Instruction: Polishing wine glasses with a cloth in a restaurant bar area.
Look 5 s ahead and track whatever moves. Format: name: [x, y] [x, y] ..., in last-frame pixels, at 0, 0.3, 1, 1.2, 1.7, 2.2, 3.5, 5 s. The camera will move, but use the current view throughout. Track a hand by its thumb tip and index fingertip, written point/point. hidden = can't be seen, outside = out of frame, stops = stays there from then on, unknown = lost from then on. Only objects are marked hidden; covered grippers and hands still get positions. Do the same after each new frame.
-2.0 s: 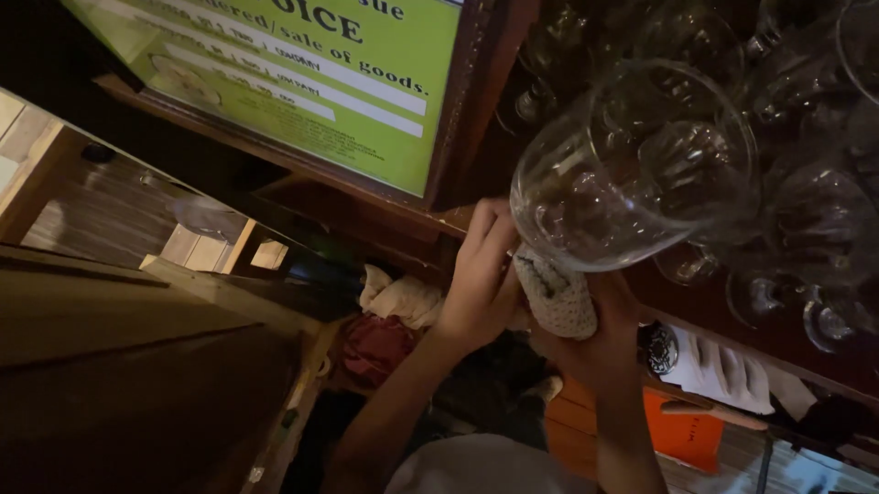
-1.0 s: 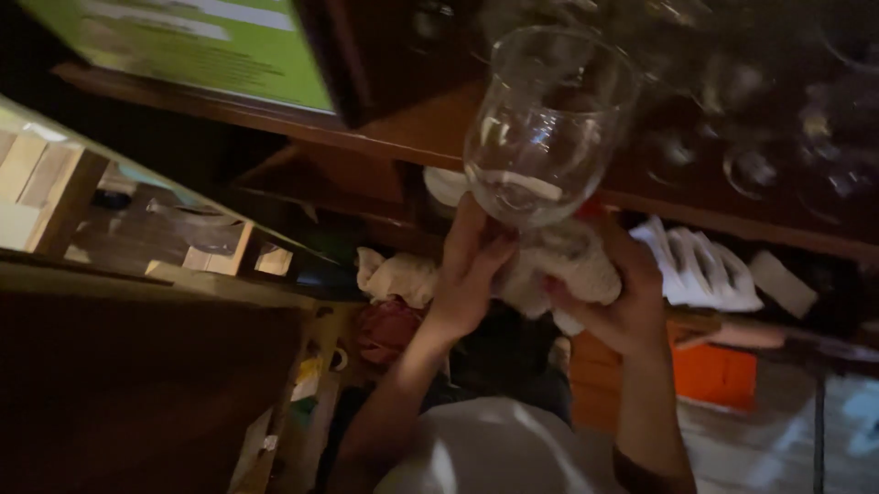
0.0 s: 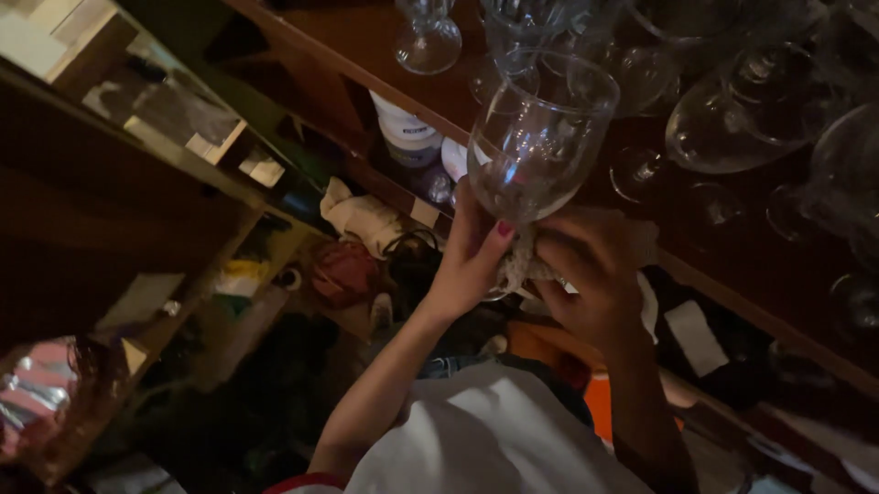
clear stemmed wine glass: [533, 158] [518, 152] [512, 201] [495, 210] [542, 249] [506, 227] [542, 230] [541, 230]
white textured cloth: [584, 247] [562, 238] [551, 277] [571, 250] [626, 195] [576, 266] [628, 218] [624, 198]
left hand: [508, 222]/[487, 160] [507, 220]/[470, 166] [497, 250]/[462, 183] [520, 272]/[453, 183] [557, 307]/[504, 207] [553, 265]/[474, 196] [544, 290]/[495, 175] [572, 273]/[498, 191]
right hand: [535, 263]/[534, 240] [592, 237]/[588, 213] [554, 268]/[540, 263] [563, 259]/[549, 247] [602, 221]/[631, 157] [589, 305]/[593, 251] [624, 237]/[650, 187] [610, 227]/[636, 198]

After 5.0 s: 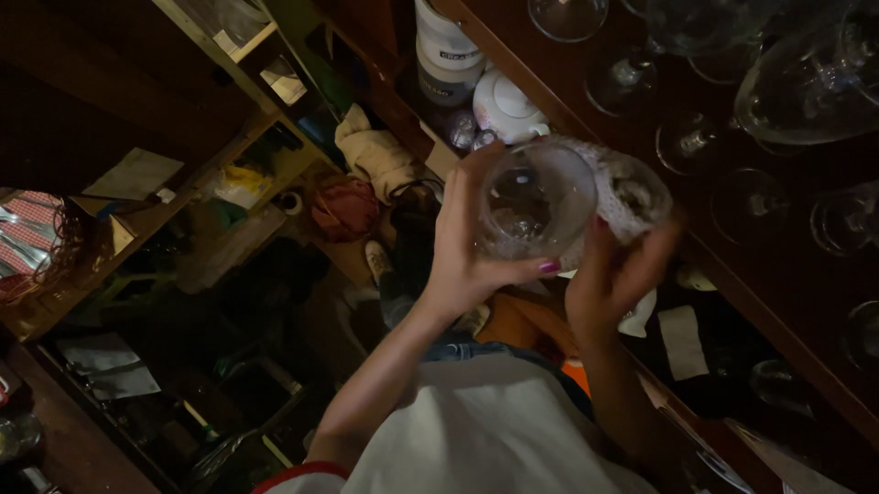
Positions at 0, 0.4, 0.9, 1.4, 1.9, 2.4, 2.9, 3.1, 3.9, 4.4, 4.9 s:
clear stemmed wine glass: [533, 206] [495, 167] [529, 201] [509, 190] [491, 169] [510, 192] [487, 174] [489, 183] [482, 174] [501, 201] [480, 213]
white textured cloth: [625, 192] [527, 245] [619, 165] [592, 193] [543, 224] [596, 171] [549, 220] [561, 230] [542, 227] [588, 190] [547, 194]
left hand: [553, 258]/[497, 153] [516, 201]/[459, 136] [532, 245]/[485, 168] [529, 238]/[470, 149] [516, 204]/[446, 126] [536, 231]/[471, 148] [510, 205]/[441, 126] [527, 234]/[442, 120] [516, 216]/[458, 134] [505, 250]/[486, 145] [510, 260]/[491, 162]
right hand: [602, 220]/[637, 195] [529, 269]/[536, 255] [603, 189]/[645, 160] [577, 223]/[614, 200] [546, 250]/[568, 229] [577, 196]/[616, 169] [534, 250]/[573, 230] [550, 259]/[583, 242] [538, 258]/[565, 238] [600, 227]/[605, 213] [513, 263]/[489, 223]

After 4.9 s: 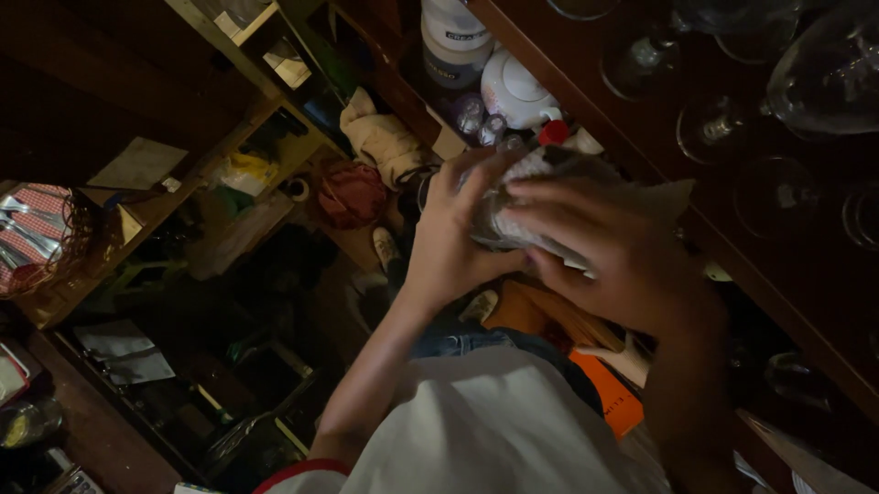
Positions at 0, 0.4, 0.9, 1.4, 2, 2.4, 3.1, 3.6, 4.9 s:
clear stemmed wine glass: [497, 203] [501, 192] [501, 185] [498, 185] [494, 186] [512, 189] [483, 171] [470, 174] [478, 140]
white textured cloth: [570, 185] [529, 189] [530, 206] [518, 199] [525, 203] [551, 184] [553, 174] [540, 181] [510, 222]
left hand: [525, 252]/[511, 150] [529, 261]/[533, 162] [538, 256]/[536, 168] [537, 263]/[533, 168] [549, 234]/[519, 156] [540, 233]/[498, 146] [522, 205]/[453, 121] [502, 193]/[447, 121] [466, 180]/[469, 163]
right hand: [531, 256]/[508, 215] [539, 250]/[525, 206] [518, 221]/[527, 214] [524, 246]/[518, 226] [531, 199]/[530, 167] [594, 190]/[612, 167] [533, 216]/[576, 154] [519, 227]/[539, 169] [527, 248]/[526, 216]

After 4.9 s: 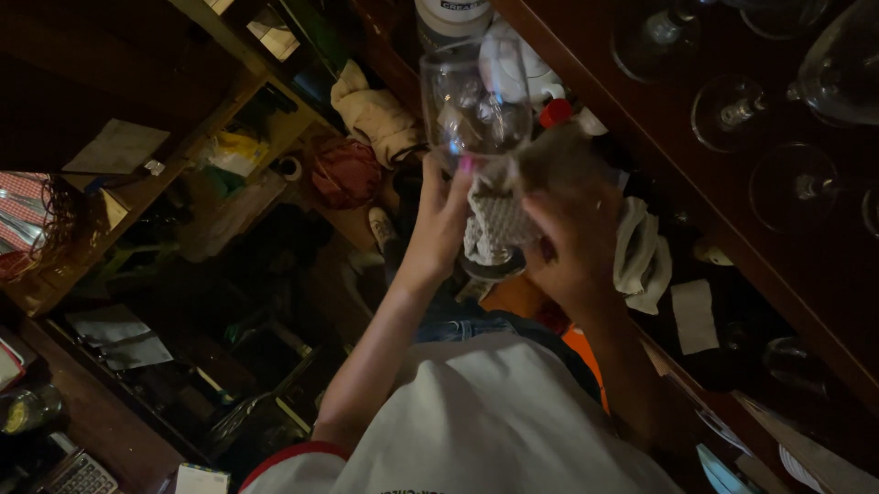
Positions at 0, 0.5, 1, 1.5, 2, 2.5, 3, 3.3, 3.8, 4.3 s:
clear stemmed wine glass: [477, 121] [515, 112] [443, 108] [446, 112] [429, 76] [427, 62] [482, 78] [481, 80] [434, 35] [479, 65]
white textured cloth: [511, 209] [508, 238] [508, 248] [514, 242] [496, 226] [488, 194] [484, 197] [497, 198] [448, 209] [465, 208]
left hand: [465, 165]/[467, 146] [493, 181]/[501, 144] [492, 172]/[482, 118] [507, 172]/[499, 122] [482, 141]/[483, 98] [466, 145]/[467, 97] [448, 160]/[463, 102] [433, 175]/[453, 123] [445, 124]/[429, 124] [459, 140]/[446, 136]
right hand: [529, 235]/[528, 202] [520, 242]/[508, 208] [509, 264]/[513, 222] [527, 250]/[524, 207] [512, 228]/[515, 191] [493, 193]/[491, 163] [478, 187]/[482, 170] [495, 182]/[509, 168] [439, 195]/[457, 170] [463, 188]/[460, 165]

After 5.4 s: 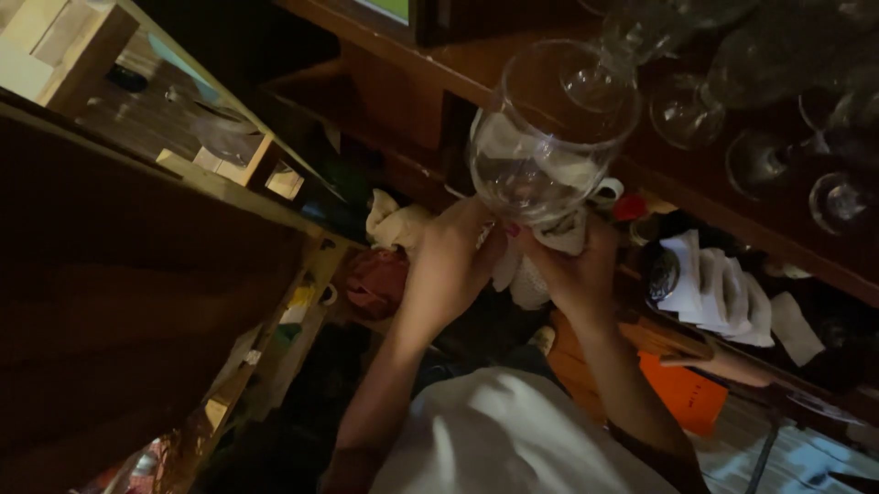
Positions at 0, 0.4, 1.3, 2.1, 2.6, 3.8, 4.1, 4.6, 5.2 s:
clear stemmed wine glass: [547, 151] [519, 80] outside outside outside stops
white textured cloth: [538, 261] [535, 196] [509, 121] [463, 148] [459, 160] [467, 153] [466, 146] [502, 194] [721, 282]
left hand: [501, 232]/[507, 200] [496, 183]/[498, 153] [475, 77]/[479, 28] [447, 96]/[444, 77] [462, 163]/[457, 97] [447, 138]/[457, 78] [451, 138]/[453, 79] [486, 171]/[493, 123] [699, 247]/[727, 234]
right hand: [520, 232]/[532, 205] [505, 189]/[524, 163] [482, 103]/[516, 61] [444, 163]/[482, 109] [453, 178]/[474, 97] [477, 159]/[470, 91] [482, 160]/[465, 90] [506, 189]/[501, 98] [728, 269]/[783, 194]

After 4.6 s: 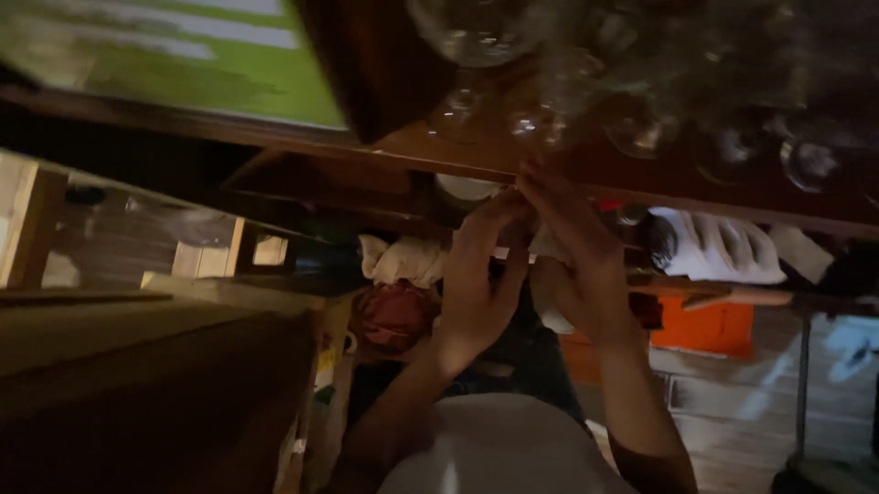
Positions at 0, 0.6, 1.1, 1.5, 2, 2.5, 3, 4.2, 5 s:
white textured cloth: [549, 268] [798, 298] outside outside outside outside outside outside outside
left hand: [523, 245]/[522, 204] [760, 263]/[787, 246] outside outside outside outside outside outside outside
right hand: [547, 256]/[524, 179] [794, 276]/[842, 206] outside outside outside outside outside outside outside

